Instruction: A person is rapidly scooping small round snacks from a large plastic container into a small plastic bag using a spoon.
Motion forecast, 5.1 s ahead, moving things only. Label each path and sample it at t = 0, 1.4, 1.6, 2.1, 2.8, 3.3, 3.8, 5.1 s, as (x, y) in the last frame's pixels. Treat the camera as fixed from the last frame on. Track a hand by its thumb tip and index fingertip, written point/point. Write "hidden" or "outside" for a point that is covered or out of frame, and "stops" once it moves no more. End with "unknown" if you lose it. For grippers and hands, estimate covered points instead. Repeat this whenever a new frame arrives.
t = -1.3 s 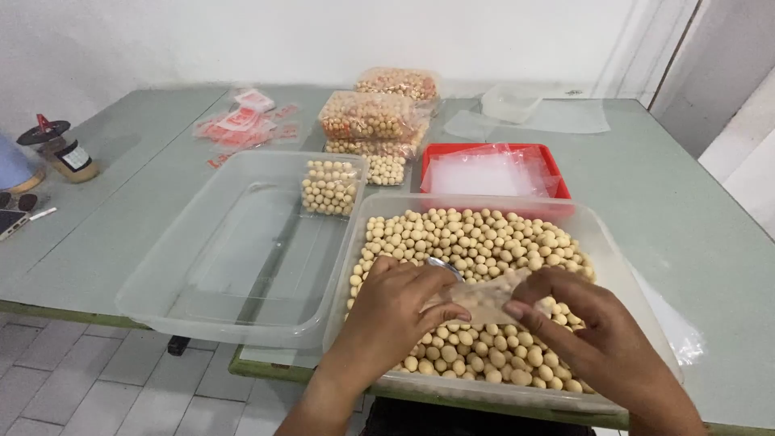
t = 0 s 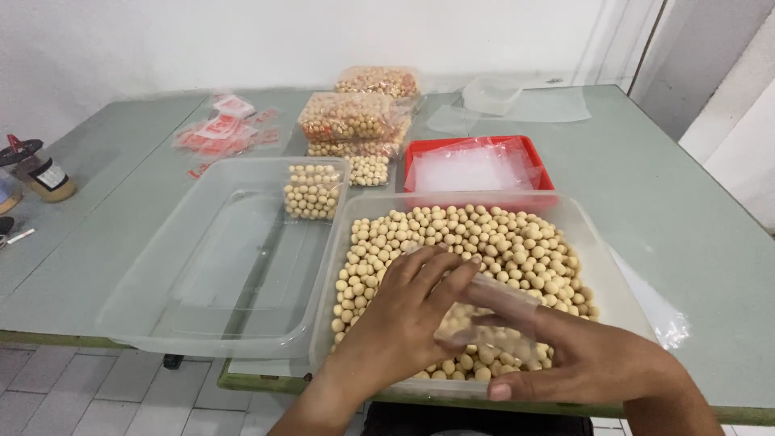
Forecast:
small clear plastic bag: (487, 320) (372, 275) stops
metal spoon: hidden (545, 215) (504, 237) (496, 249) (479, 287) (484, 255) (510, 226) (477, 296)
left hand: (470, 344)/(473, 264) (391, 311)/(344, 245) stops
right hand: (495, 390)/(469, 285) (577, 217)/(559, 222) (506, 244)/(500, 240) (525, 249)/(514, 244) (484, 298)/(473, 289) (516, 260)/(509, 262) (529, 233)/(518, 228) (509, 294)/(482, 288)

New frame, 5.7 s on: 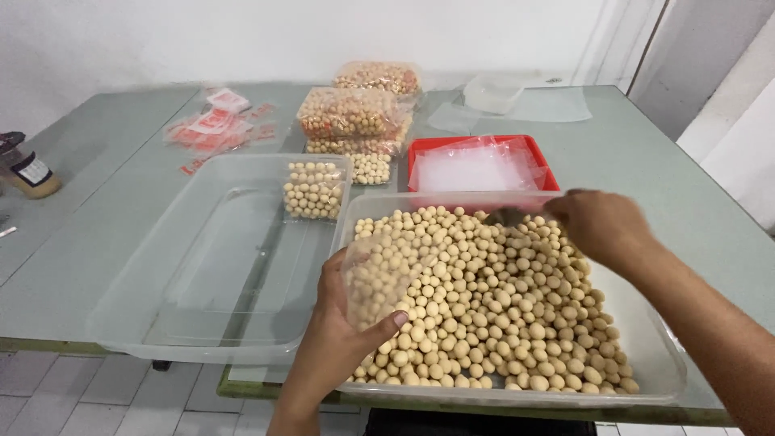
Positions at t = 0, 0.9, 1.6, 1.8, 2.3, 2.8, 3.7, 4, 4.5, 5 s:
metal spoon: (535, 214) (508, 321) (540, 240) (550, 231) (523, 208) (499, 228) (518, 164) (549, 146) (500, 232) (490, 236)
left hand: (404, 314)/(354, 246) (403, 313)/(352, 247) (401, 313)/(351, 248) (402, 312)/(352, 248) (400, 316)/(353, 248) (406, 320)/(357, 249) (419, 326)/(354, 244) (414, 323)/(349, 245) stops
right hand: (554, 212)/(544, 211) (541, 323)/(516, 309) (568, 233)/(565, 225) (571, 217)/(576, 214) (551, 174)/(539, 188) (532, 199)/(518, 213) (579, 120)/(559, 138) (599, 124)/(582, 139) (531, 201)/(522, 218) (523, 206)/(510, 222)

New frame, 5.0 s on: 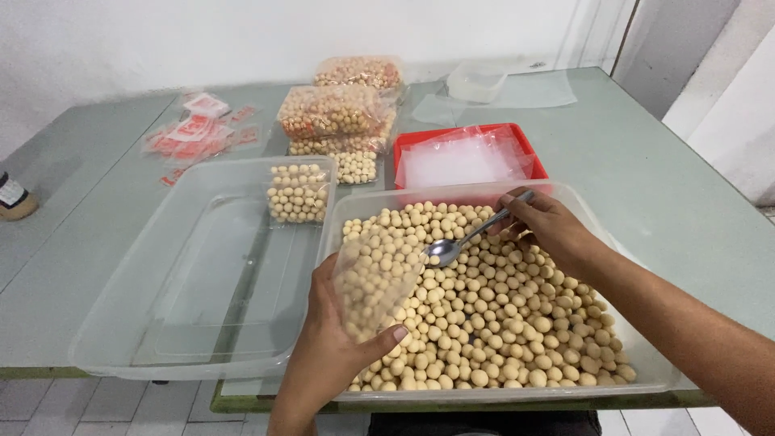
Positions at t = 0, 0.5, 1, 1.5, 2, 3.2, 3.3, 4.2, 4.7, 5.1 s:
metal spoon: (480, 230) (500, 161) (491, 202) (469, 229) (487, 209) (473, 235) (471, 241) (480, 157) (482, 227) (476, 237)
right hand: (512, 198)/(499, 214) (556, 113)/(536, 134) (517, 166)/(506, 178) (495, 200)/(487, 219) (531, 172)/(511, 189) (500, 202)/(491, 223) (498, 206)/(488, 229) (534, 117)/(513, 139) (504, 193)/(495, 204) (499, 206)/(489, 222)

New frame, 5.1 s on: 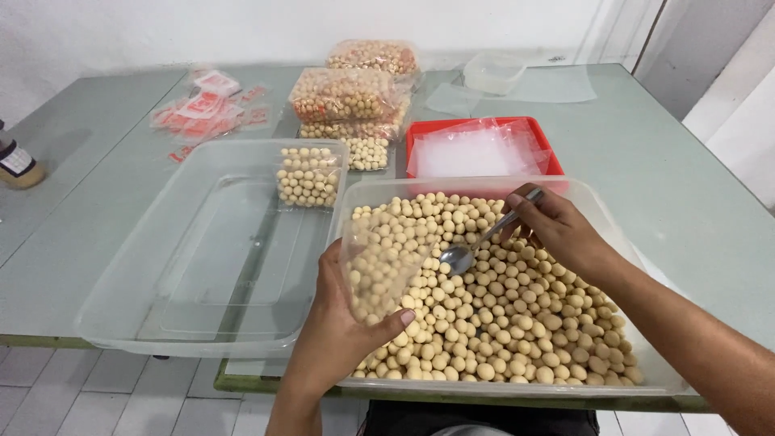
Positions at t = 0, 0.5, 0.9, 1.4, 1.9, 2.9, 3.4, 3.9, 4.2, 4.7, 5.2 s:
metal spoon: (490, 231) (505, 218) (521, 130) (502, 206) (492, 234) (540, 107) (482, 231) (473, 237) (502, 195) (537, 115) (480, 230)
right hand: (517, 200)/(505, 216) (542, 182)/(526, 201) (596, 80)/(572, 102) (528, 175)/(517, 185) (518, 201)/(507, 221) (594, 72)/(574, 93) (511, 195)/(503, 220) (505, 203)/(493, 224) (548, 158)/(530, 180) (606, 84)/(584, 99) (510, 196)/(500, 215)

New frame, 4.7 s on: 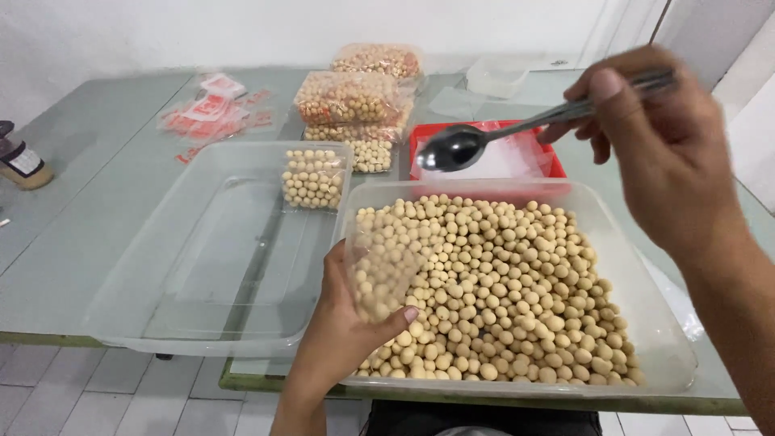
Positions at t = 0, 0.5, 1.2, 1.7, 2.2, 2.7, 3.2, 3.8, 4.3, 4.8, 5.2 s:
metal spoon: (542, 119) (484, 233) (510, 179) (521, 132) (477, 236) (495, 220) (497, 233) (527, 135) (499, 191) (479, 237) (484, 242)
right hand: (610, 89)/(589, 104) (514, 199)/(503, 217) (562, 140)/(540, 159) (572, 100)/(552, 119) (495, 205)/(488, 221) (529, 187)/(512, 205) (523, 195)/(515, 221) (588, 82)/(567, 109) (529, 156)/(515, 170) (502, 200)/(497, 225) (510, 201)/(502, 227)

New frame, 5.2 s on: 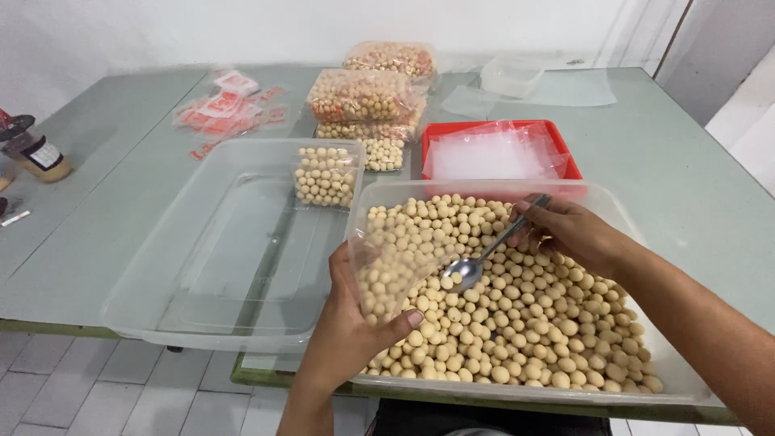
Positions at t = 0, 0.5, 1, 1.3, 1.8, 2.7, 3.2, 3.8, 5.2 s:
metal spoon: (496, 242) (524, 155) (517, 143) (488, 228) (479, 238) (536, 139) (475, 242) (486, 232) (486, 247)
right hand: (525, 202)/(515, 228) (582, 108)/(564, 127) (571, 111)/(550, 131) (514, 192)/(504, 210) (508, 205)/(493, 221) (594, 108)/(568, 128) (501, 206)/(492, 231) (518, 193)/(502, 221) (509, 207)/(497, 229)

